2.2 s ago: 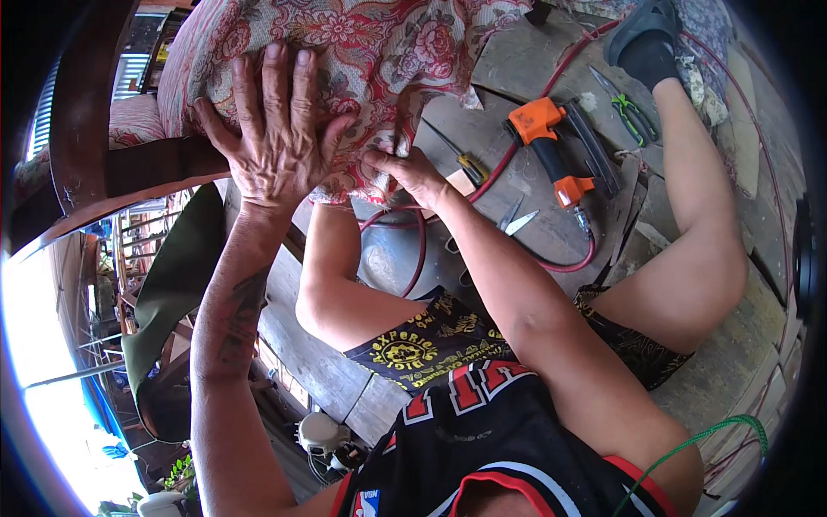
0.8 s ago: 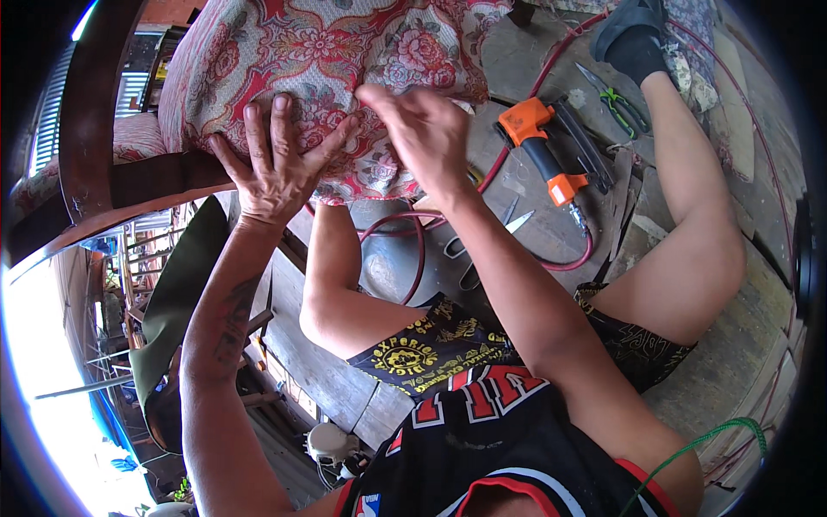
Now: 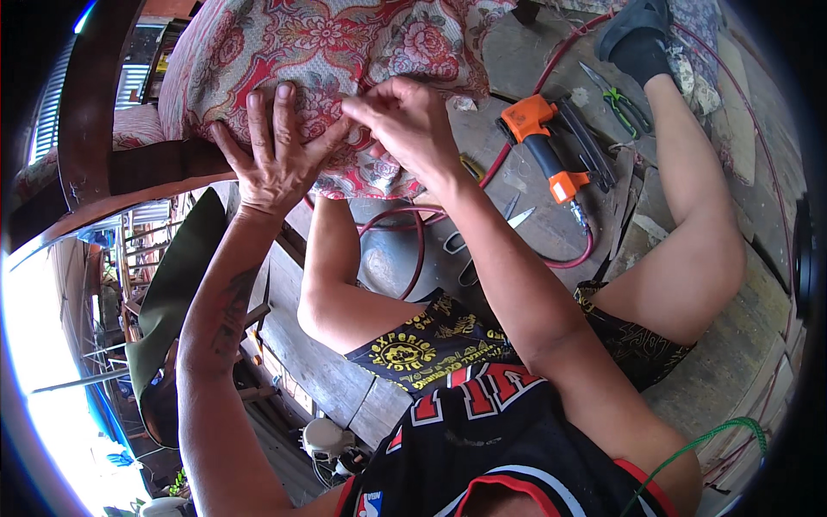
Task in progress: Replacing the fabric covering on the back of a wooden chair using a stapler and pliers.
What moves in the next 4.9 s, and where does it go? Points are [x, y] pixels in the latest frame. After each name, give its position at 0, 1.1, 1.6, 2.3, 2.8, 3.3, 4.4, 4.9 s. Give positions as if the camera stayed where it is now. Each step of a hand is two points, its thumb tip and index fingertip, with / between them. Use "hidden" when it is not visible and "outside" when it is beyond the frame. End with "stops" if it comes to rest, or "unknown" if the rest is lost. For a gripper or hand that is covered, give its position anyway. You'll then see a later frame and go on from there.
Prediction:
orange pneumatic staple gun: [541, 142] [541, 142] [547, 130] [416, 180] [417, 165] [448, 179] [557, 140] [519, 157]
red and white floral fabric: [336, 75] [342, 80] [331, 71] [334, 75] [336, 73] [337, 64] [317, 68] [337, 82]
left hand: [331, 128]/[353, 110] [333, 127]/[357, 106] [336, 126]/[361, 103] [340, 129]/[354, 104] [340, 132]/[349, 106] [332, 128]/[356, 103] [361, 169]/[339, 145] [296, 188]/[306, 179]
right hand: [346, 107]/[361, 112] [492, 127]/[516, 105] [541, 155]/[564, 115] [421, 221]/[425, 150] [412, 193]/[412, 150] [429, 210]/[437, 162] [535, 154]/[569, 126] [484, 96]/[487, 75]

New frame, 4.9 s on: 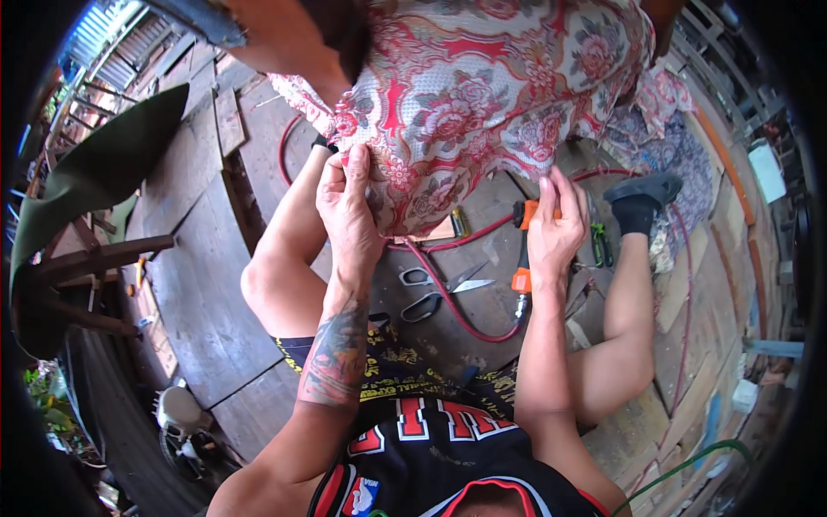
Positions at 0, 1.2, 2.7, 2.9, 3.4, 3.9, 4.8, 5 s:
red and white floral fabric: [472, 97] [464, 36] [482, 30] [481, 35] [508, 33] [508, 28] [512, 38] [513, 40]
left hand: [356, 150]/[366, 147] [411, 152]/[379, 128] [371, 137]/[356, 138] [420, 148]/[385, 126] [417, 146]/[382, 122] [430, 146]/[393, 115] [403, 149]/[398, 129] [391, 144]/[414, 125]
right hand: [544, 187]/[556, 174] [405, 121]/[407, 110] [428, 125]/[398, 103] [427, 125]/[399, 106] [417, 128]/[397, 104] [414, 129]/[402, 105] stops

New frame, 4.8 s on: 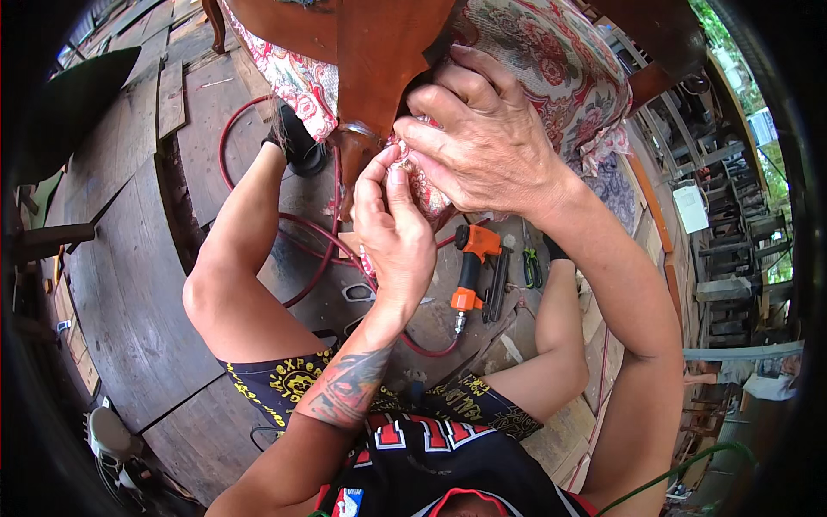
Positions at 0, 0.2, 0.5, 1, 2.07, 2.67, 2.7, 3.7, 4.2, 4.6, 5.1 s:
red and white floral fabric: [532, 93] [532, 95] [532, 94] [496, 92] [535, 92] [546, 95] [546, 95] [502, 99] [532, 118] [490, 103] [475, 119]
left hand: [400, 172]/[396, 150] [386, 163]/[409, 148] [405, 157]/[409, 161] [386, 152]/[382, 157] [388, 146]/[382, 153] [388, 147]/[381, 151] [389, 147]/[382, 151] [380, 151]/[371, 157] [378, 153]/[373, 154] [376, 152]/[371, 158] [373, 147]/[373, 150]
right hand: [422, 161]/[419, 132] [422, 159]/[419, 132] [422, 156]/[419, 133] [481, 132]/[477, 95] [453, 116]/[440, 80] [437, 112]/[451, 96] [436, 112]/[450, 97] [472, 89]/[495, 39] [422, 86]/[452, 28] [522, 140]/[564, 102] [437, 222]/[422, 229]

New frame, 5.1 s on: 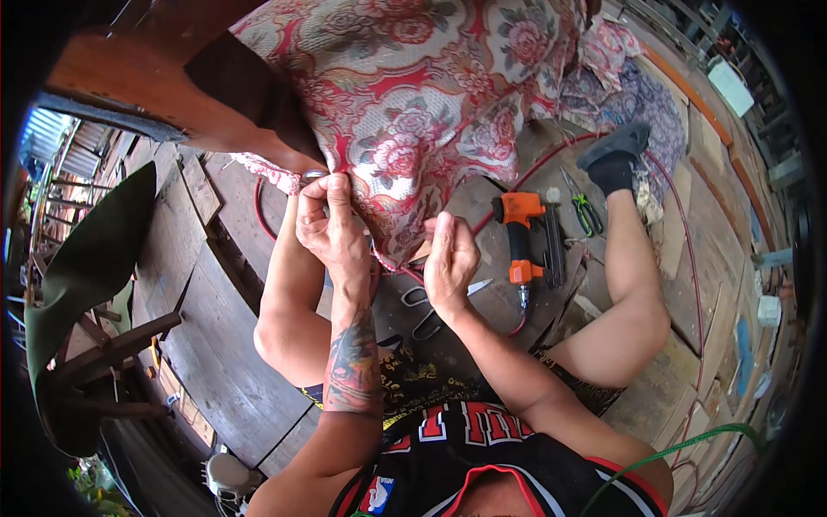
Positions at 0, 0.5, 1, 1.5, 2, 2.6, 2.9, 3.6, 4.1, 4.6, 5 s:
red and white floral fabric: [420, 103] [404, 102] [419, 82] [411, 71] [409, 79] [402, 85] [401, 85] [391, 96] [391, 92] [391, 134] [390, 136]
left hand: [338, 179]/[343, 179] [333, 181]/[341, 182] [335, 176]/[342, 179] [350, 178]/[351, 180] [366, 176]/[364, 176] [350, 183]/[357, 168] [337, 187]/[354, 168] [360, 187]/[344, 178] [351, 184]/[348, 174] [341, 183]/[352, 177] [335, 175]/[336, 168]
right hand: [440, 213]/[433, 223] [380, 221]/[388, 220] [402, 184]/[397, 175] [373, 143]/[340, 139] [366, 133]/[343, 133] [365, 137]/[343, 136] [367, 139]/[340, 137] [361, 154]/[336, 139] [362, 153]/[331, 139] [367, 147]/[336, 139] [374, 148]/[342, 139]

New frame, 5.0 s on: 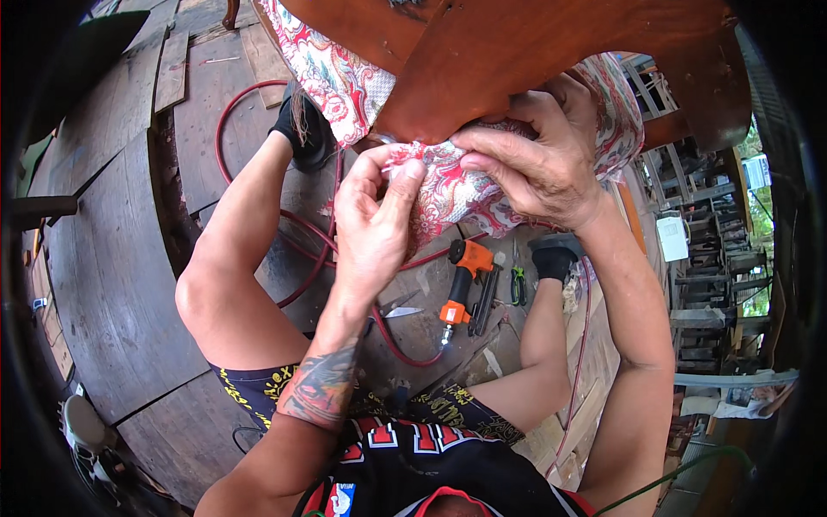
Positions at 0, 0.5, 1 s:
red and white floral fabric: [504, 171] [511, 153] [520, 151]
left hand: [413, 160]/[412, 152] [396, 159]/[401, 150] [450, 194]/[442, 167]
right hand: [478, 168]/[469, 142] [496, 170]/[476, 159] [484, 171]/[460, 150]

